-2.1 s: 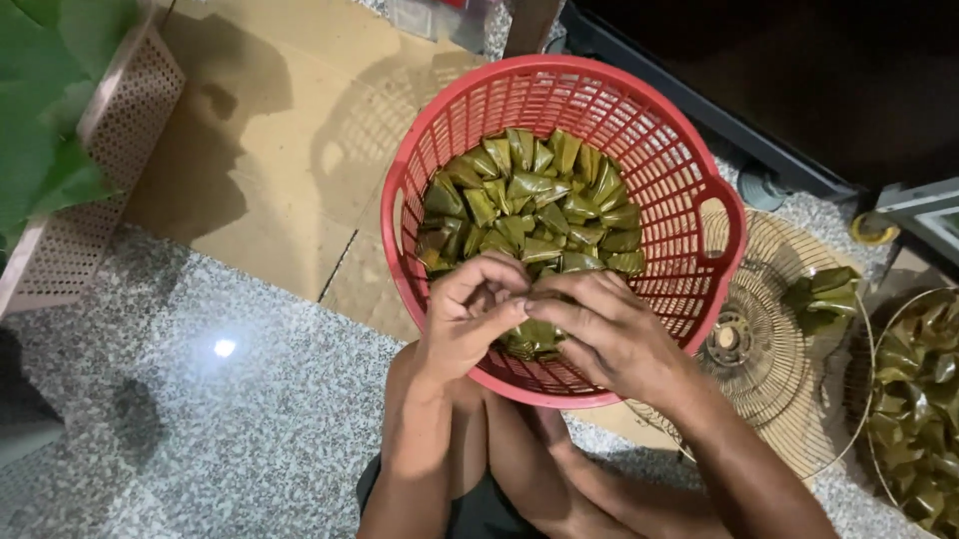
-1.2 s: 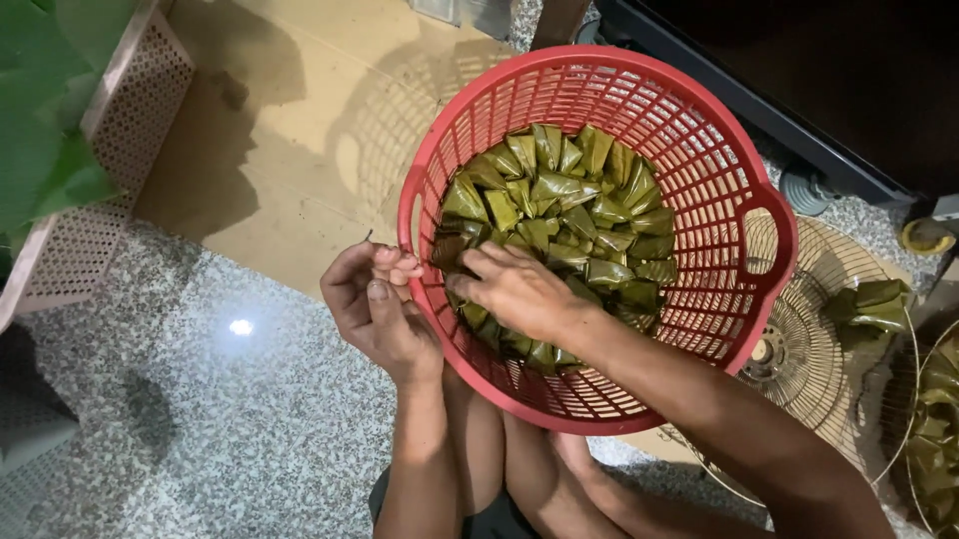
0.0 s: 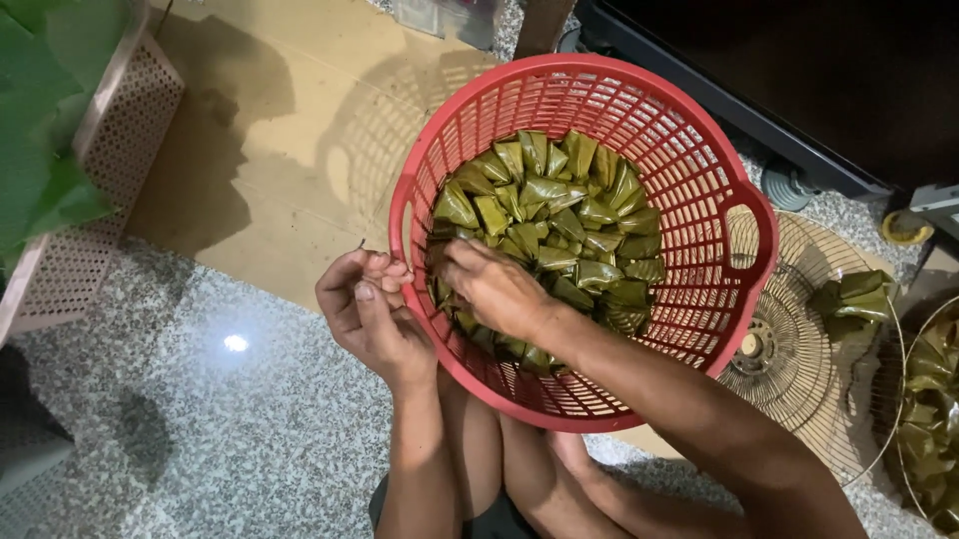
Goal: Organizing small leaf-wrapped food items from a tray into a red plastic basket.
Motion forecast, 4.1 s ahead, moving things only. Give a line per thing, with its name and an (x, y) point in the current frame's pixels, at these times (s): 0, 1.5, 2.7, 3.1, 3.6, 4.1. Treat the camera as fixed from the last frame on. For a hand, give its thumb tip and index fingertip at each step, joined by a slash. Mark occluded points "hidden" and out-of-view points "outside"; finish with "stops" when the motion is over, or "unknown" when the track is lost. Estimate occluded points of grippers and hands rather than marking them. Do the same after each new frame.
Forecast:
green leaf-wrapped parcel: (863, 286) (859, 292) (692, 362) (673, 369) (644, 366) (598, 350)
left hand: (362, 280)/(357, 256) (379, 273)/(374, 257) (689, 409)/(693, 322) (668, 416)/(658, 350) (652, 396)/(641, 334) (587, 352)/(572, 333)
right hand: (468, 288)/(449, 275) (852, 281)/(900, 307) (666, 369)/(715, 342) (654, 388)/(682, 359) (651, 390)/(657, 357) (624, 357)/(612, 330)

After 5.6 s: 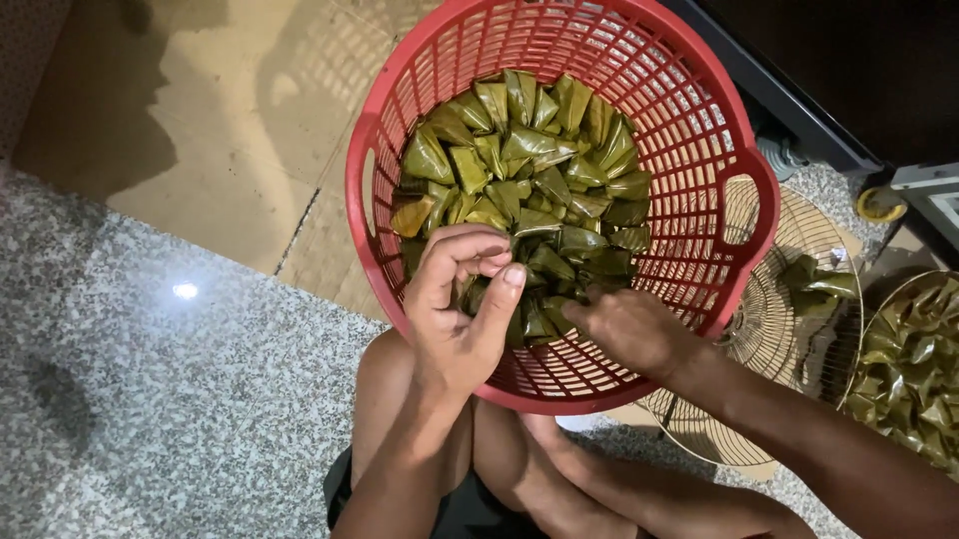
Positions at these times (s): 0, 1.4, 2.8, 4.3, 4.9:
green leaf-wrapped parcel: (814, 299) (814, 299) (718, 328) (633, 351) (598, 288)
left hand: (518, 263)/(506, 244) (513, 256)/(501, 226) (658, 345)/(656, 288) (591, 360)/(614, 334) (598, 332)/(588, 272)
right hand: (604, 323)/(575, 311) (873, 313)/(881, 309) (737, 366)/(771, 317) (690, 377)/(647, 323) (615, 346)/(633, 267)

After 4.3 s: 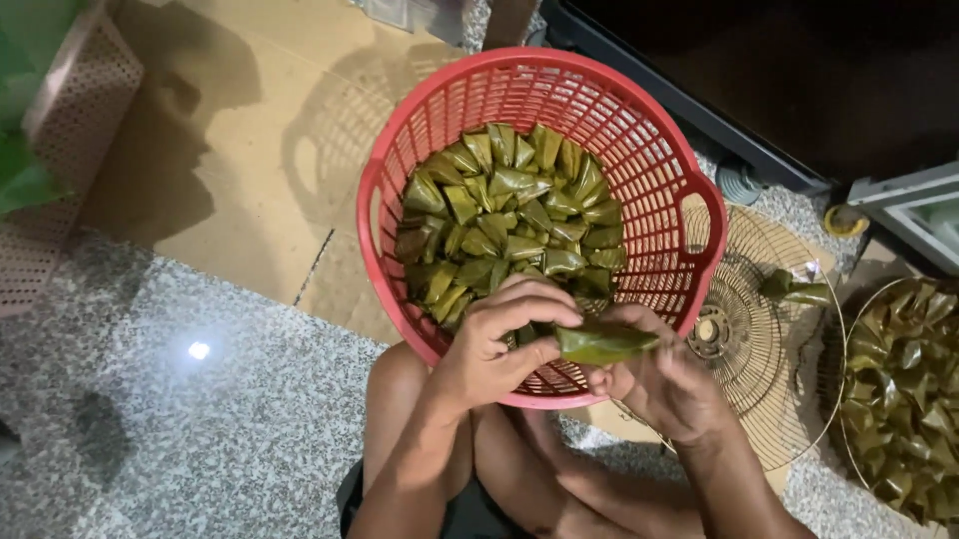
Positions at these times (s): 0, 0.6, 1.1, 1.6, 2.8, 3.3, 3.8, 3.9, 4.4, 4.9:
green leaf-wrapped parcel: (602, 343) (570, 289) (566, 297) (540, 325) (533, 325) (531, 323) hidden hidden hidden hidden
left hand: (564, 350)/(580, 323) (565, 321)/(553, 270) (524, 275)/(511, 235) (517, 263)/(488, 232) (521, 261)/(497, 234) (520, 264)/(495, 236) (520, 271)/(500, 237) (517, 272)/(500, 237) (510, 274)/(493, 238) (525, 277)/(506, 239)
right hand: (647, 359)/(612, 317) (585, 337)/(596, 269) (581, 313)/(575, 284) (563, 321)/(551, 303) (559, 340)/(565, 359) (550, 341)/(554, 357) (815, 305)/(828, 286) (831, 330)/(837, 322) (818, 320)/(845, 271) (803, 305)/(826, 302)

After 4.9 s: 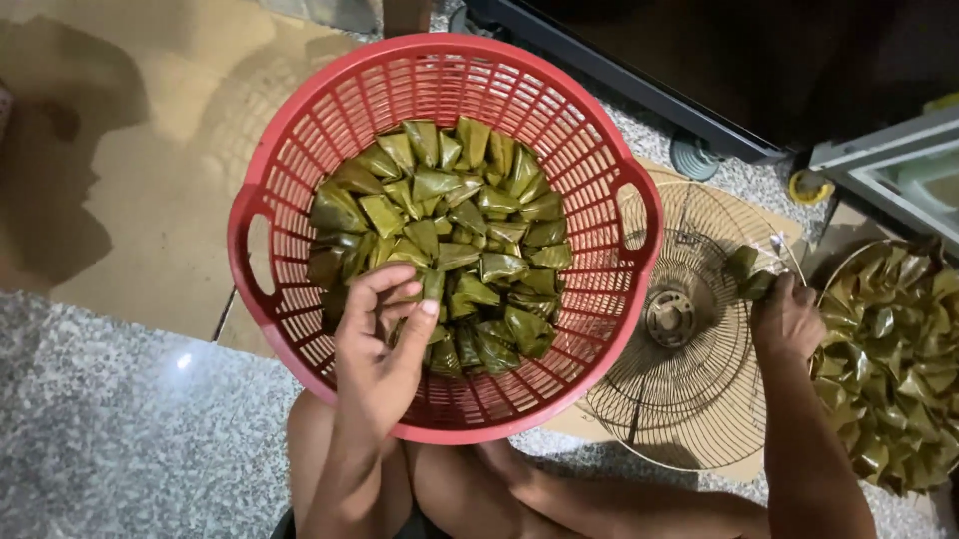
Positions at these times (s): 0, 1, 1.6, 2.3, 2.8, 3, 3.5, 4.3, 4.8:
green leaf-wrapped parcel: (758, 284) (649, 349) (482, 335) (469, 321) (475, 330) (474, 339) (454, 353) (448, 347) hidden
left hand: (433, 313)/(409, 273) (481, 353)/(472, 307) (452, 368)/(446, 313) (461, 359)/(452, 323) (458, 354)/(441, 341) (404, 313)/(357, 269) (393, 308)/(350, 268) (406, 306)/(374, 279) (403, 312)/(372, 282)
right hand: (765, 293)/(788, 289) (629, 377)/(650, 307) (499, 367)/(490, 304) (483, 354)/(473, 291) (480, 367)/(463, 331) (484, 361)/(466, 339) (484, 380)/(460, 381) (463, 374)/(458, 382) (491, 358)/(480, 354)

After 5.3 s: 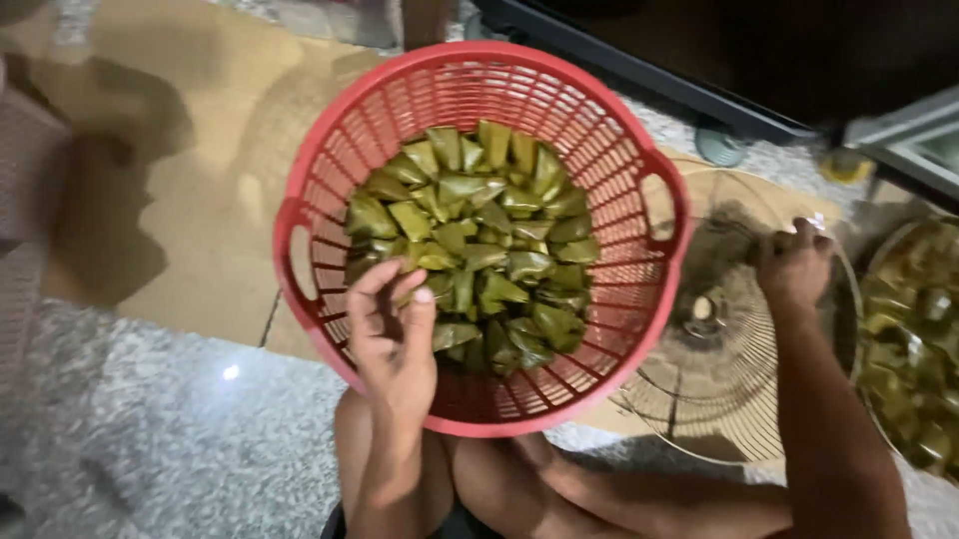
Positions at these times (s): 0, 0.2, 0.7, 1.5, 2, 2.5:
green leaf-wrapped parcel: (779, 243) (784, 246) (710, 292) (504, 305) (461, 364) (448, 360)
left hand: (428, 300)/(396, 267) (432, 294)/(399, 262) (489, 332)/(472, 285) (410, 323)/(376, 272) (362, 314)/(345, 274) (369, 312)/(355, 272)
right hand: (769, 238)/(795, 221) (775, 244)/(781, 245) (742, 297)/(719, 283) (514, 341)/(502, 278) (463, 384)/(435, 346) (468, 385)/(432, 354)

